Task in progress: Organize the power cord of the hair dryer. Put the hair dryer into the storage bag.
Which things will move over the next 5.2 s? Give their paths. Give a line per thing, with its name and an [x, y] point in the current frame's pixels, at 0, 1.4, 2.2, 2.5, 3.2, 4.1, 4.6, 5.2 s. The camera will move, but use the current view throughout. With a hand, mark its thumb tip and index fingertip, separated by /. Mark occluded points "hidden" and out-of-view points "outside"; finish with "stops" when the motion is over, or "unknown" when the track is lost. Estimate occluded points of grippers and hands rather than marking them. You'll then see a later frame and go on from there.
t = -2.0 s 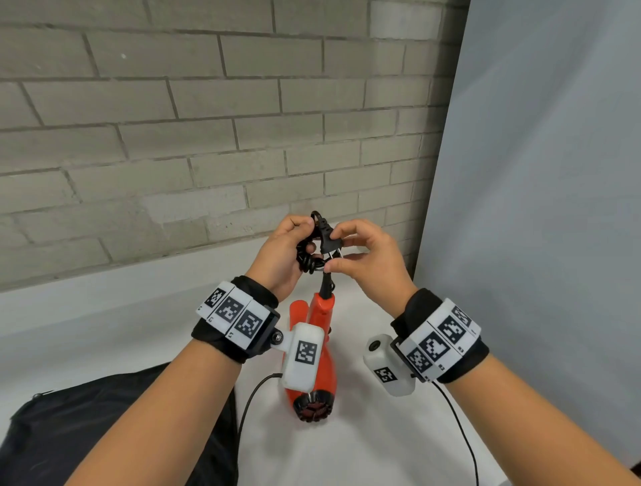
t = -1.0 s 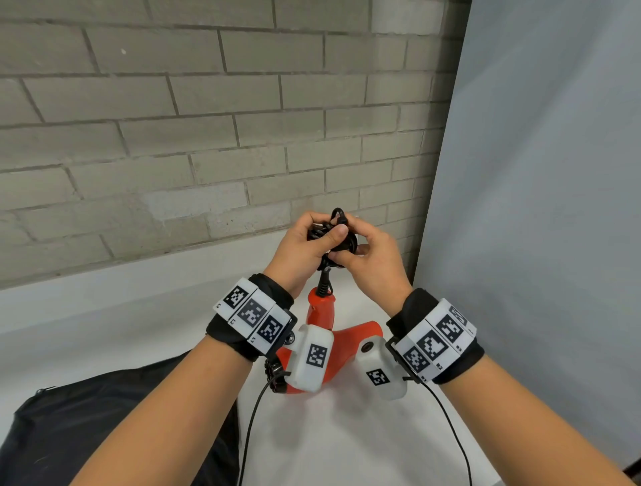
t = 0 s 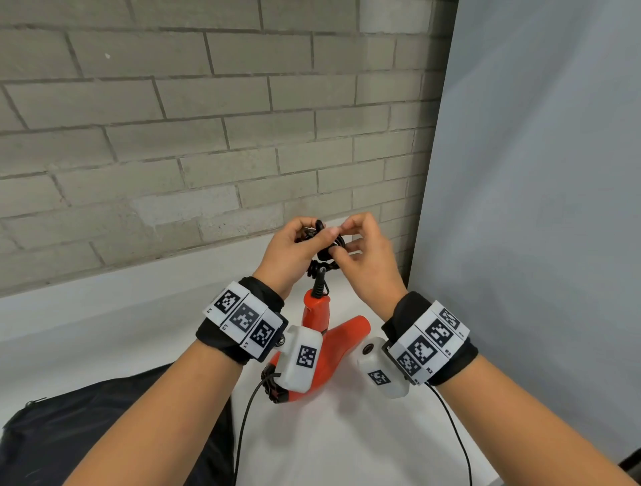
orange-red hair dryer: [327, 351] [347, 323] [358, 309] [356, 310] [338, 303] stops
black coiled power cord: [322, 246] [327, 252] [298, 371] [303, 377] [298, 375] stops
black zippered storage bag: [88, 423] [88, 423] [88, 423] [88, 423] [119, 476] [192, 427] [222, 373] [248, 334]
left hand: [335, 228]/[327, 227] [322, 264]/[330, 229] [289, 370]/[316, 360] [289, 392]/[310, 373] [221, 382]/[227, 355] [230, 339]/[231, 345] [204, 372]/[203, 335] [236, 323]/[238, 325]
right hand: [330, 244]/[338, 227] [372, 344]/[376, 313] [385, 336]/[388, 296] [389, 337]/[386, 296] [384, 339]/[385, 297] [245, 351]/[241, 348] [261, 295]/[283, 314] [310, 295]/[295, 277]

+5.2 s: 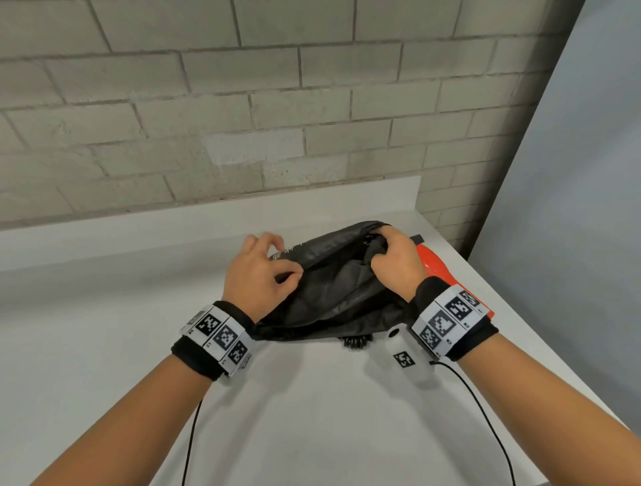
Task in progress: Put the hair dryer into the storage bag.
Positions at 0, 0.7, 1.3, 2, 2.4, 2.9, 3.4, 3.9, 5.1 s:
orange-red hair dryer: [435, 266] [435, 266] [435, 266] [416, 265] [418, 263] [450, 212] [431, 201] [392, 211] [345, 253]
black coiled power cord: [356, 341] [356, 341] [356, 341] [356, 341] [356, 341] [347, 265] [345, 300] hidden hidden
black zippered storage bag: [330, 286] [327, 267] [312, 280] [293, 272] [296, 273] [328, 292] [331, 294] [326, 273] [380, 267]
left hand: [301, 272]/[302, 274] [279, 299]/[280, 242] [277, 293]/[260, 262] [256, 281]/[256, 258] [270, 295]/[265, 255] [295, 310]/[307, 266] [295, 279]/[303, 255] [280, 246]/[294, 217] [350, 247]/[356, 200]
right hand: [378, 255]/[363, 234] [383, 273]/[381, 252] [365, 276]/[354, 265] [373, 294]/[383, 274] [367, 284]/[380, 268] [390, 225]/[409, 207] [381, 263]/[384, 232] [375, 275]/[359, 254] [367, 300]/[339, 292]

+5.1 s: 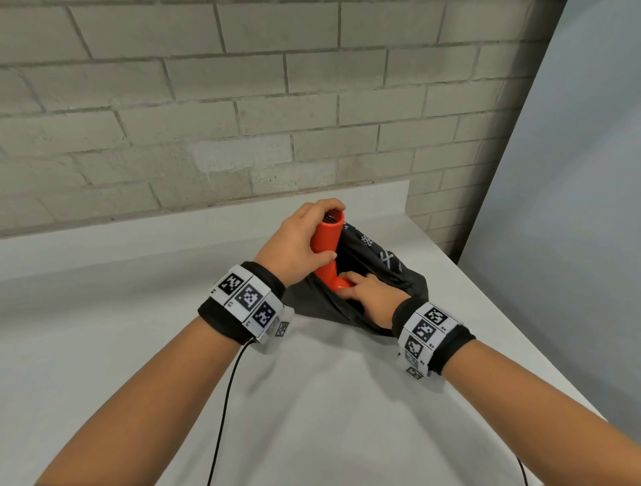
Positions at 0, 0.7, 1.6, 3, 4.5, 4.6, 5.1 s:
orange-red hair dryer: [329, 263] [319, 267] [292, 237] hidden hidden hidden hidden
black zippered storage bag: [366, 276] [344, 263] [342, 267] [345, 286] [336, 297] [336, 298] [347, 283]
left hand: [337, 254]/[342, 207] [300, 242]/[296, 204] [291, 257]/[301, 217] [303, 249]/[309, 234] [305, 242]/[302, 238] [302, 240]/[301, 239] [264, 233]/[262, 232]
right hand: [356, 307]/[328, 299] [383, 284]/[414, 284] [387, 233]/[388, 233] [367, 218]/[356, 217] [313, 235]/[313, 238] [312, 233]/[315, 238] [447, 237]/[445, 235]

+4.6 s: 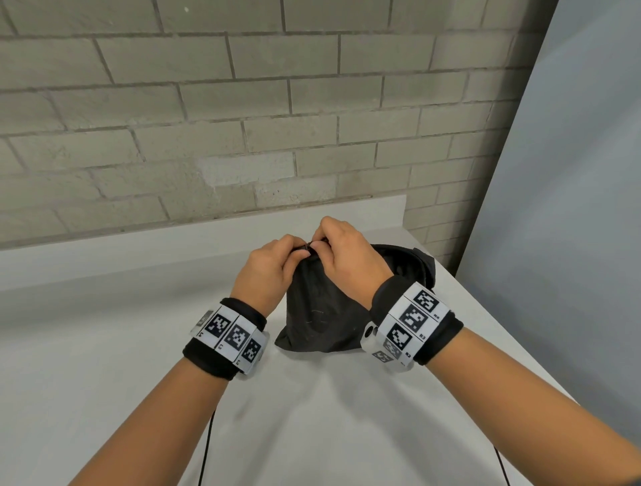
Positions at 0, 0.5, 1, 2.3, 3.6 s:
black zippered storage bag: [335, 303] [346, 290] [357, 289] [354, 270] [355, 262]
left hand: [304, 248]/[303, 247] [268, 241]/[267, 241] [300, 276]/[314, 267] [288, 252]/[292, 230] [299, 249]/[298, 240]
right hand: [314, 241]/[316, 245] [441, 246]/[439, 245] [460, 218]/[454, 228] [399, 224]/[388, 222] [400, 234]/[394, 225]

